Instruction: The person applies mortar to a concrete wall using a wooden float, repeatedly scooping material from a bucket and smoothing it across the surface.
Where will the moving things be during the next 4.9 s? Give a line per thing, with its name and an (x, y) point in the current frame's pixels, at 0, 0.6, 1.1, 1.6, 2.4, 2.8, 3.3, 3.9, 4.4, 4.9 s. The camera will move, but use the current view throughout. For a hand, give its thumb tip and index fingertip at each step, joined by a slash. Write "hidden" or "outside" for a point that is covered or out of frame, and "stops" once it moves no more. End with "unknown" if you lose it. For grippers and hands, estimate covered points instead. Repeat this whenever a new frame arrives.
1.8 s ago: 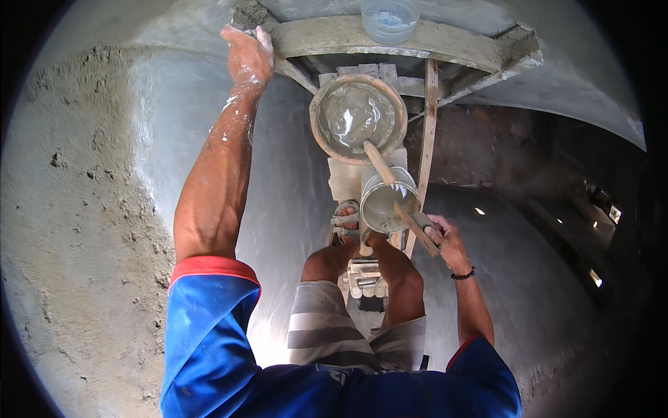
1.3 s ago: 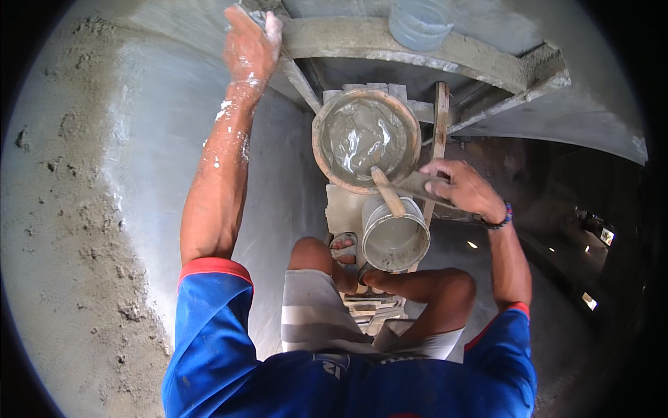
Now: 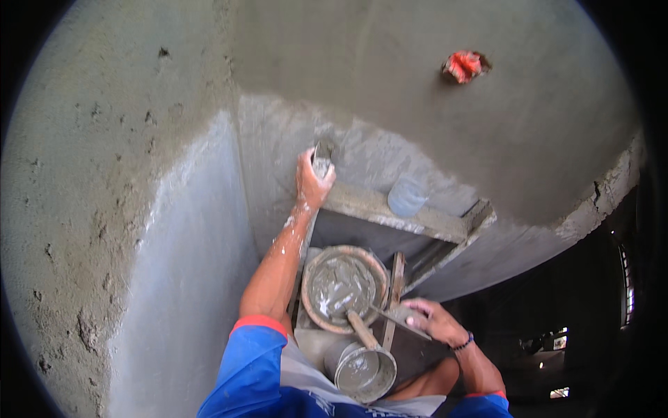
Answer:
wooden plastering float: (402, 321) (359, 289) (347, 287) (335, 291) (365, 295) (361, 292) (341, 291) (385, 265) (295, 27) (278, 66)
right hand: (410, 320)/(406, 308) (364, 288)/(366, 280) (353, 286)/(356, 282) (346, 291)/(342, 288) (377, 298)/(364, 295) (373, 290)/(365, 289) (351, 288)/(343, 287) (394, 269)/(372, 272) (309, 28)/(318, 3) (297, 62)/(272, 48)

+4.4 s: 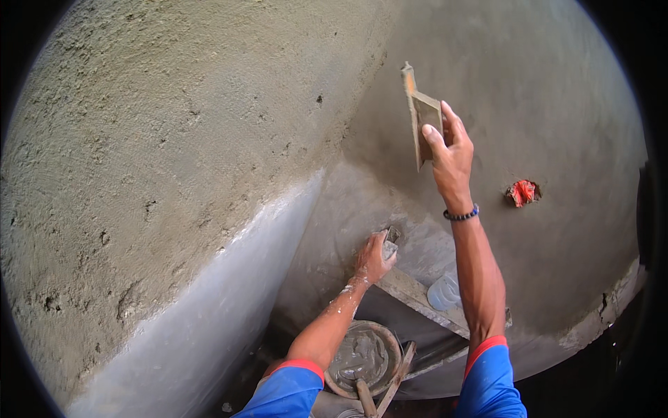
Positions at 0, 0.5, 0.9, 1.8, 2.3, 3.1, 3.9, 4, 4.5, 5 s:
wooden plastering float: (417, 118) (386, 143) (402, 80) (393, 111) (410, 64) (378, 126) (360, 184) (368, 156) (382, 104) (399, 99)
right hand: (429, 125)/(440, 104) (402, 145)/(387, 125) (420, 89)/(413, 63) (412, 121)/(395, 100) (424, 72)/(419, 47) (396, 134)/(390, 108) (378, 187)/(360, 175) (381, 160)/(363, 152) (395, 95)/(374, 95) (416, 112)/(409, 87)

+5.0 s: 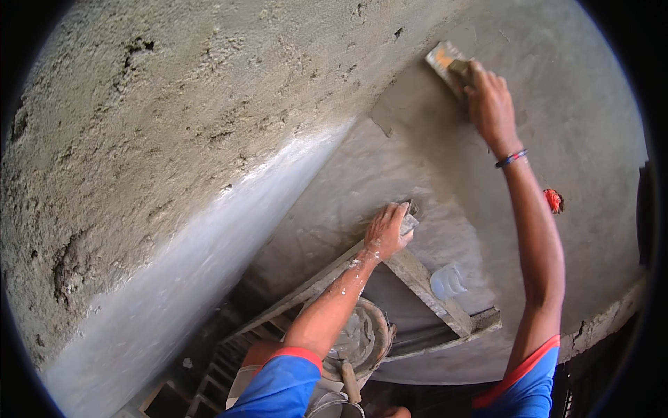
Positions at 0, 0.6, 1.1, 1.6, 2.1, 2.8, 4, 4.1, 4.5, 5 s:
wooden plastering float: (457, 72) (429, 114) (379, 149) (423, 98) (369, 177) (372, 177) (412, 114) (408, 115) (428, 105) (377, 166)
left hand: (409, 231)/(405, 204) (412, 233)/(408, 205) (406, 234)/(404, 209) (408, 232)/(406, 204) (408, 236)/(403, 208) (406, 232)/(403, 207) (410, 230)/(403, 207) (411, 231)/(404, 207) (409, 231)/(402, 207) (402, 234)/(392, 214)
right hand: (470, 91)/(472, 64) (433, 135)/(438, 107) (400, 156)/(393, 133) (439, 110)/(436, 83) (372, 179)/(363, 157) (390, 176)/(383, 154) (423, 131)/(419, 103) (413, 138)/(407, 111) (433, 128)/(437, 102) (389, 171)/(380, 150)

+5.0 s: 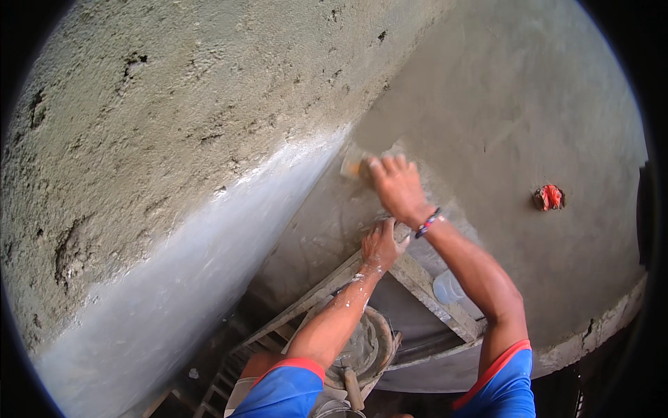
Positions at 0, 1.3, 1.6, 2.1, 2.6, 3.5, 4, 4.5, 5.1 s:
wooden plastering float: (371, 170) (400, 135) (488, 38) (432, 88) (416, 126) (441, 103) (422, 113) (381, 148) (424, 91)
right hand: (383, 174)/(373, 153) (418, 143)/(408, 124) (494, 53)/(494, 33) (454, 95)/(449, 75) (441, 125)/(430, 103) (451, 124)/(445, 98) (433, 135)/(422, 113) (392, 157)/(379, 145) (442, 109)/(438, 84)

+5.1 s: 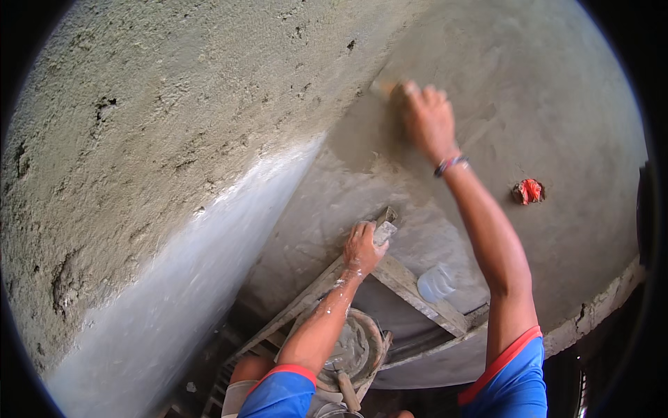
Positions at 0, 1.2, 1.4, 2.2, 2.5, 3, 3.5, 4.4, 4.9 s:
wooden plastering float: (401, 96) (425, 127) (463, 61) (477, 33) (497, 62) (458, 47) (442, 54) (471, 26) (461, 39)
right hand: (419, 112)/(414, 88) (443, 131)/(432, 110) (464, 81)/(470, 57) (475, 46)/(485, 32) (499, 70)/(502, 48) (471, 64)/(467, 35) (463, 65)/(459, 38) (485, 34)/(488, 11) (481, 43)/(483, 21)

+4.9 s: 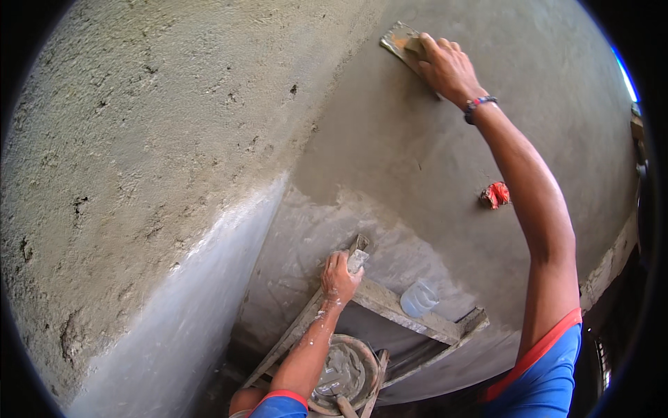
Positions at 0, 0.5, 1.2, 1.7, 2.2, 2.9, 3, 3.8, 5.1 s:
wooden plastering float: (413, 55) (448, 35) (389, 110) (363, 133) (338, 175) (430, 134) (422, 131) (442, 167) outside
right hand: (434, 56)/(434, 33) (451, 41)/(455, 24) (411, 110)/(402, 85) (385, 142)/(375, 119) (362, 183)/(348, 165) (442, 152)/(436, 131) (431, 158)/(426, 136) (446, 196)/(445, 170) outside

